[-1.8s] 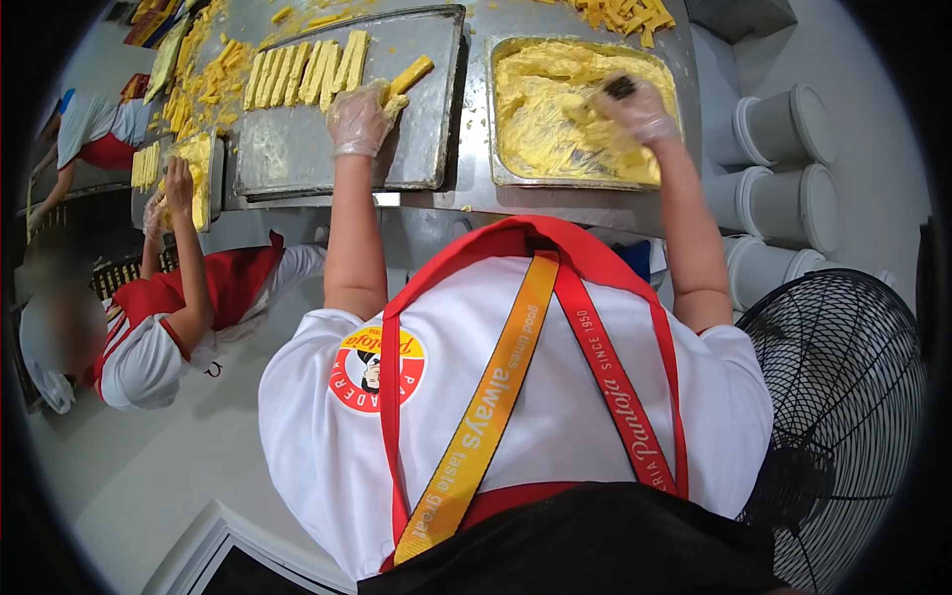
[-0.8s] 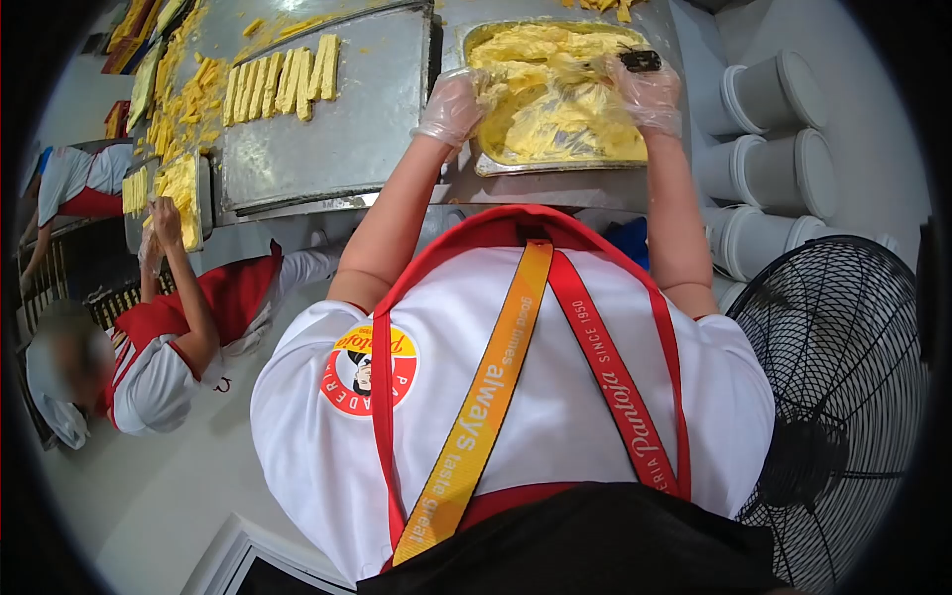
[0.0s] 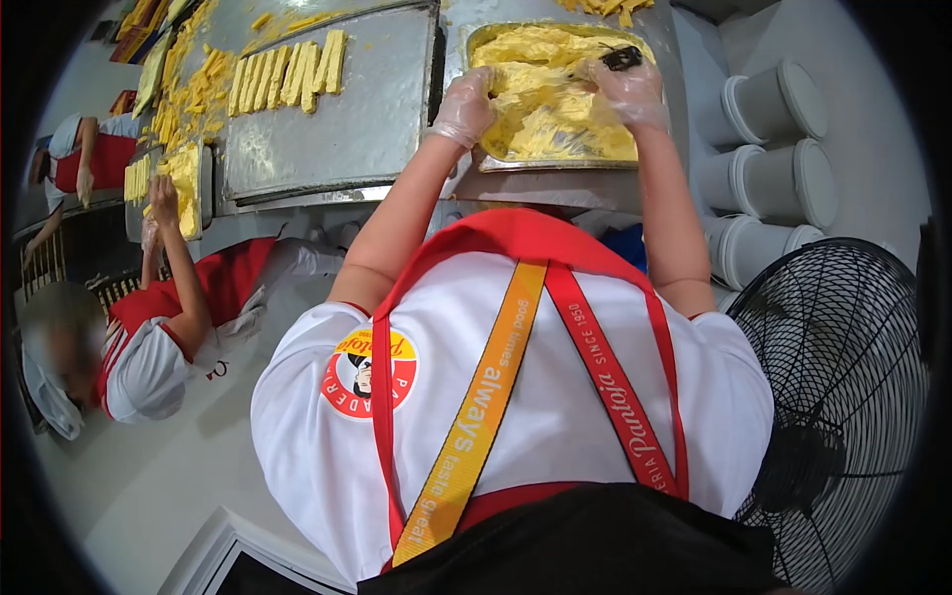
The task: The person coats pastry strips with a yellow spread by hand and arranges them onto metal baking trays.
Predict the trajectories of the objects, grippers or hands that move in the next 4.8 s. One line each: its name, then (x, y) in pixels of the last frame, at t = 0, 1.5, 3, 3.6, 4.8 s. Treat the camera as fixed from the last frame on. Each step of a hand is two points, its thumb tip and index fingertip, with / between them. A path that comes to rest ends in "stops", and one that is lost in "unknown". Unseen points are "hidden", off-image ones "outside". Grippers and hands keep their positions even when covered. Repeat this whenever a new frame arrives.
black-handled spatula: (607, 62) (609, 86) (574, 68) (562, 63) (481, 134)
yellow pastry strip: (524, 76) (355, 56) stops
left hand: (496, 101)/(498, 77) (323, 115)/(295, 112) (302, 119)/(301, 112) (314, 112)/(316, 102) (491, 54)/(486, 36)
right hand: (586, 65)/(599, 62) (594, 88)/(603, 86) (562, 74)/(571, 64) (556, 69)/(559, 63) (550, 4)/(550, 1)

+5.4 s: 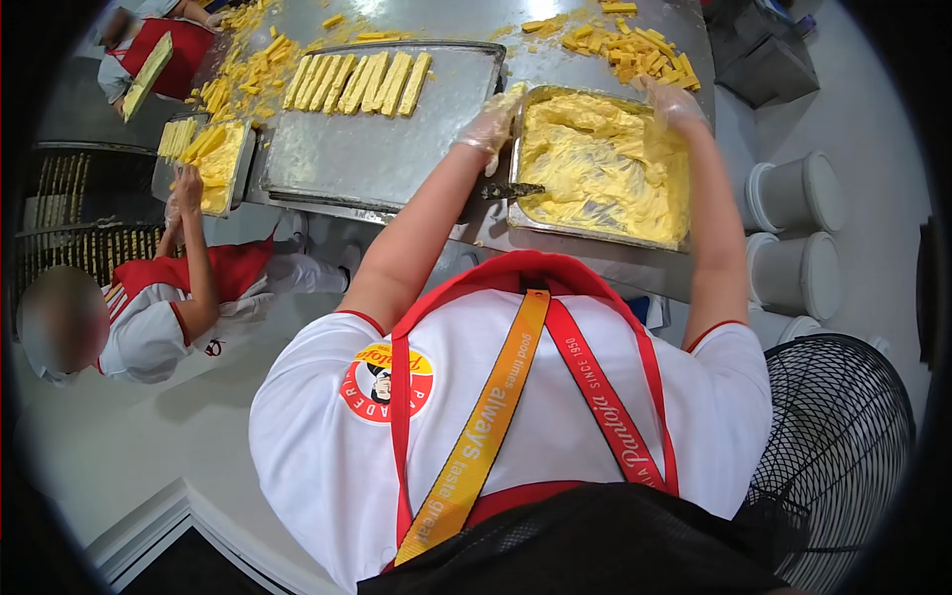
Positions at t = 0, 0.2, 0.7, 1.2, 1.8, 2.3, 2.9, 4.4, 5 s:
black-handled spatula: (521, 190) (521, 190) (521, 190) (541, 191) (641, 156) (669, 176) (672, 168) (663, 162) (670, 167)
yellow pastry strip: (381, 36) (381, 36) (381, 36) (383, 35) (413, 21) (584, 156) (589, 166) (439, 82) (435, 88)
left hand: (535, 103)/(525, 90) (473, 64)/(487, 71) (329, 34)/(330, 26) (348, 39)/(355, 31) (370, 26)/(376, 10) (565, 159)/(565, 136) (569, 167)/(572, 137) (437, 115)/(412, 107) (386, 112)/(371, 111)
right hand: (659, 100)/(646, 78) (662, 117)/(654, 99) (490, 197)/(498, 162) (505, 174)/(505, 151) (610, 141)/(619, 131) (660, 179)/(664, 173) (653, 169)/(658, 166) (638, 170)/(646, 170) (633, 178)/(647, 168)

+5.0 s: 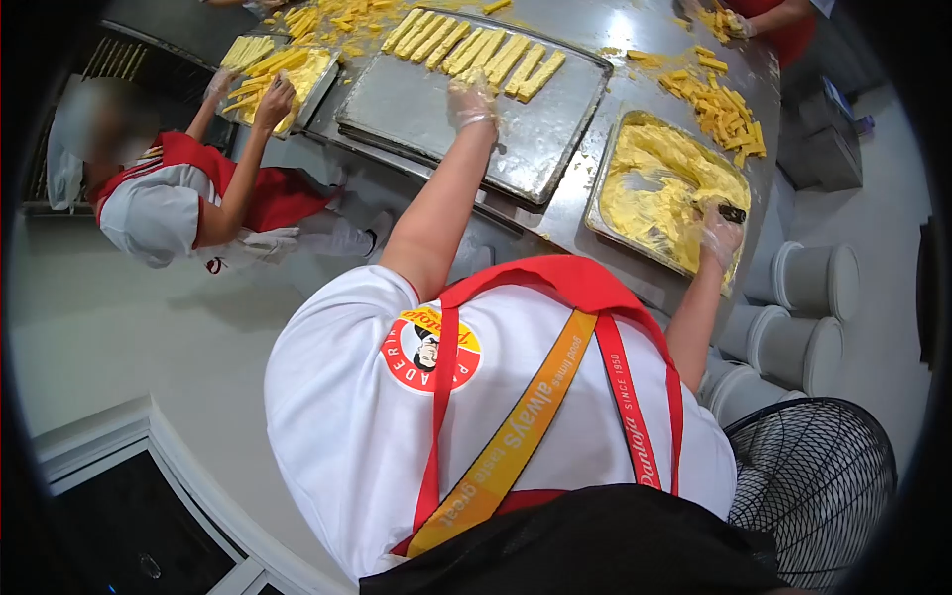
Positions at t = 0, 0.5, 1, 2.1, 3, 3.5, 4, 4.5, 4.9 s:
black-handled spatula: (724, 213) (723, 213) (698, 203) (664, 153) (661, 162) (650, 151) (657, 157) (649, 154) (643, 148)
left hand: (484, 82)/(468, 78) (512, 71)/(495, 67) (563, 97)/(547, 79) (403, 49)/(370, 18) outside outside outside (317, 10)/(308, 15) (323, 14)/(314, 17)
right hand: (695, 212)/(708, 206) (696, 214)/(708, 210) (687, 196)/(693, 192) (658, 147)/(665, 146) (646, 154)/(653, 153) (637, 146)/(641, 140) (641, 152)/(647, 147) (635, 151)/(639, 144) (630, 146)/(634, 142)

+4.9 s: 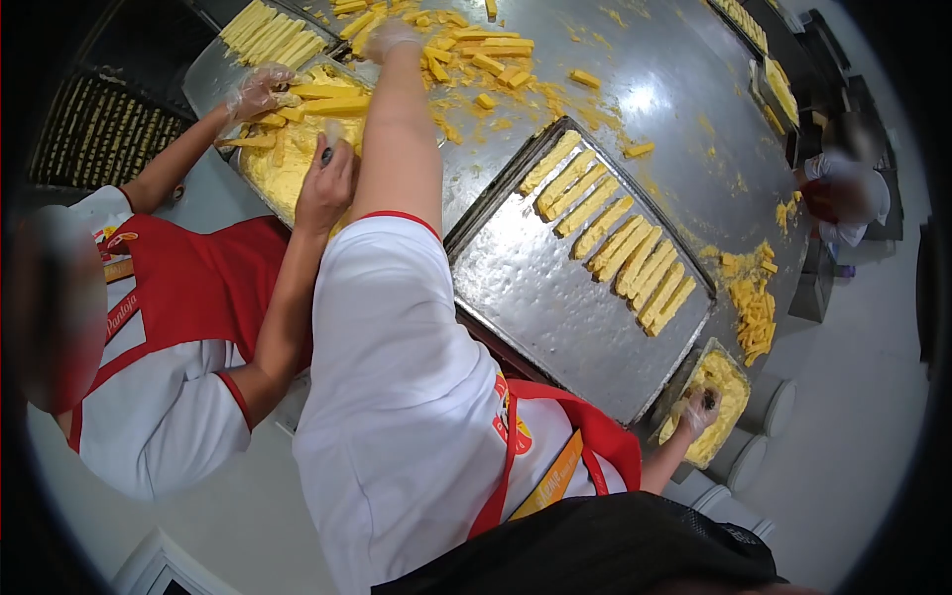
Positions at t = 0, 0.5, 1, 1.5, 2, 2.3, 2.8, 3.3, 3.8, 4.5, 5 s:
black-handled spatula: (708, 399) (707, 402) (706, 405) (725, 404) (733, 400) (722, 421) (739, 432) (742, 440) (732, 429) (732, 431) (726, 427)
short yellow pastry strip: hidden hidden hidden hidden hidden (691, 379) (696, 383) (691, 388) (677, 374) (671, 308) (671, 309)
left hand: (409, 35)/(390, 31) (405, 22)/(393, 18) (423, 8)/outside (706, 335)/(714, 296) (664, 373)/(669, 355) (693, 416)/(708, 399) (695, 421)/(703, 393) (689, 408)/(686, 394) (673, 392)/(670, 379) (671, 334)/(664, 323) (645, 364)/(647, 349)
right hand: (699, 390)/(704, 388) (701, 393)/(704, 391) (699, 395)/(704, 393) (716, 399)/(716, 395) (727, 399)/(730, 394) (721, 420)/(726, 414) (733, 431)/(738, 428) (736, 440)/(737, 433) (730, 430)/(727, 426) (725, 428)/(728, 424) (726, 426)/(732, 418)

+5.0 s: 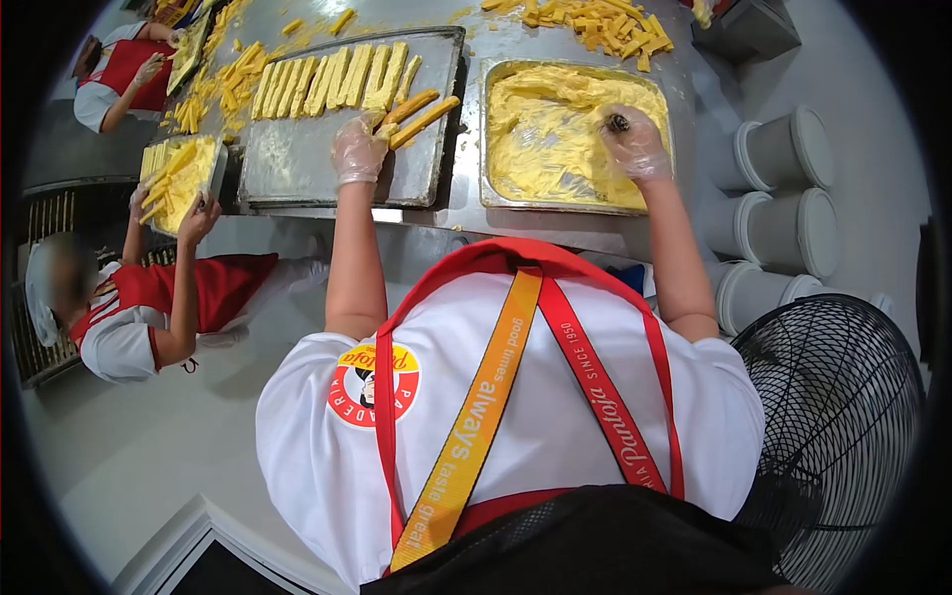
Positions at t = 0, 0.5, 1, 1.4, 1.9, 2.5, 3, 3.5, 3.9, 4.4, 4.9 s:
black-handled spatula: (614, 123) (640, 115) (661, 106) (648, 108) (635, 119) (647, 123) (666, 105) (632, 122) (677, 131) (653, 118) (653, 124)
browned pastry strip: (409, 107) (443, 90) (554, 114) (560, 114) (561, 115) (431, 68) (427, 70) stops
yellow pastry strip: hidden hidden hidden hidden hidden hidden hidden (542, 9) (549, 6) (575, 121) (567, 121)
left hand: (384, 129)/(374, 118) (420, 107)/(414, 92) (533, 122)/(532, 107) (544, 125)/(542, 110) (528, 124)/(522, 112) (416, 94)/(402, 94) (503, 16)/(492, 5) (539, 5)/(525, 3) (544, 10)/(537, 6) (559, 131)/(555, 97) (547, 135)/(550, 109)
right hand: (608, 120)/(616, 108) (623, 121)/(628, 116) (646, 110)/(654, 108) (630, 110)/(639, 109) (616, 115)/(623, 121) (628, 118)/(635, 123) (638, 108)/(644, 106) (627, 118)/(630, 107) (663, 136)/(668, 127) (636, 123)/(643, 119) (631, 125)/(642, 134)

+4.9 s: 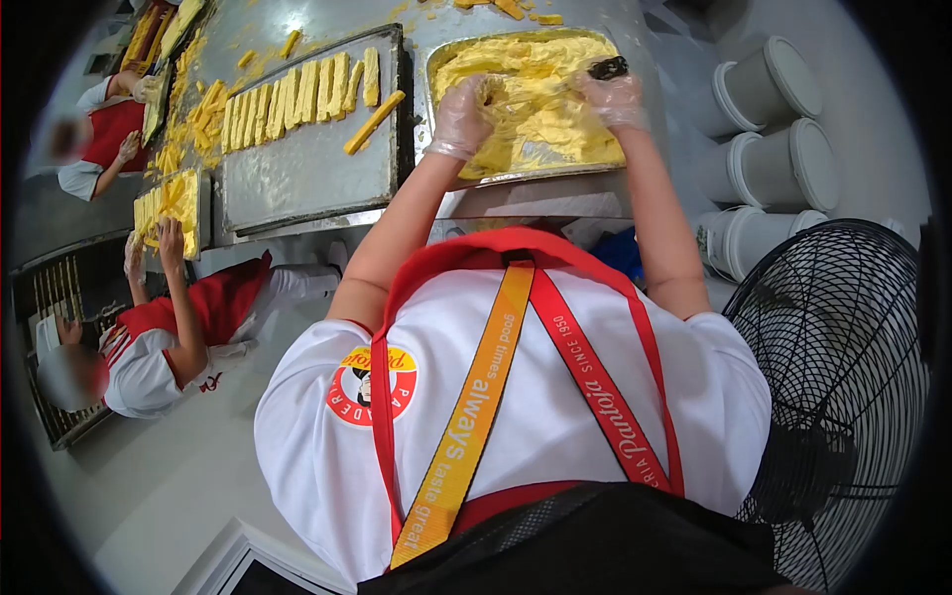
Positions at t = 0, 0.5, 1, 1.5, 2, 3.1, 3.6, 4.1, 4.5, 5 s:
black-handled spatula: (598, 71) (604, 82) (569, 99) (562, 100) (616, 71) (577, 84) (574, 98) (514, 109) (421, 167) hidden
long yellow pastry strip: (375, 122) (375, 122) (375, 122) (358, 127) (485, 121) (459, 126) (215, 207) stops
yellow pastry strip: (515, 89) (458, 73) (379, 71) stops
left hand: (488, 106)/(484, 80) (440, 96)/(421, 90) (368, 97)/(340, 105) (352, 143)/(341, 132) (466, 128)/(458, 105) (446, 128)/(435, 113) (216, 216)/(214, 215) (222, 224)/(198, 233) (239, 167)/(241, 158) (331, 109)/(330, 98)
right hand: (574, 78)/(590, 84) (580, 83)/(593, 87) (550, 102)/(559, 93) (550, 108)/(554, 98) (602, 85)/(610, 84) (555, 92)/(557, 87) (540, 100)/(559, 101) (489, 114)/(497, 104) (434, 151)/(421, 147) (306, 198)/(305, 173)

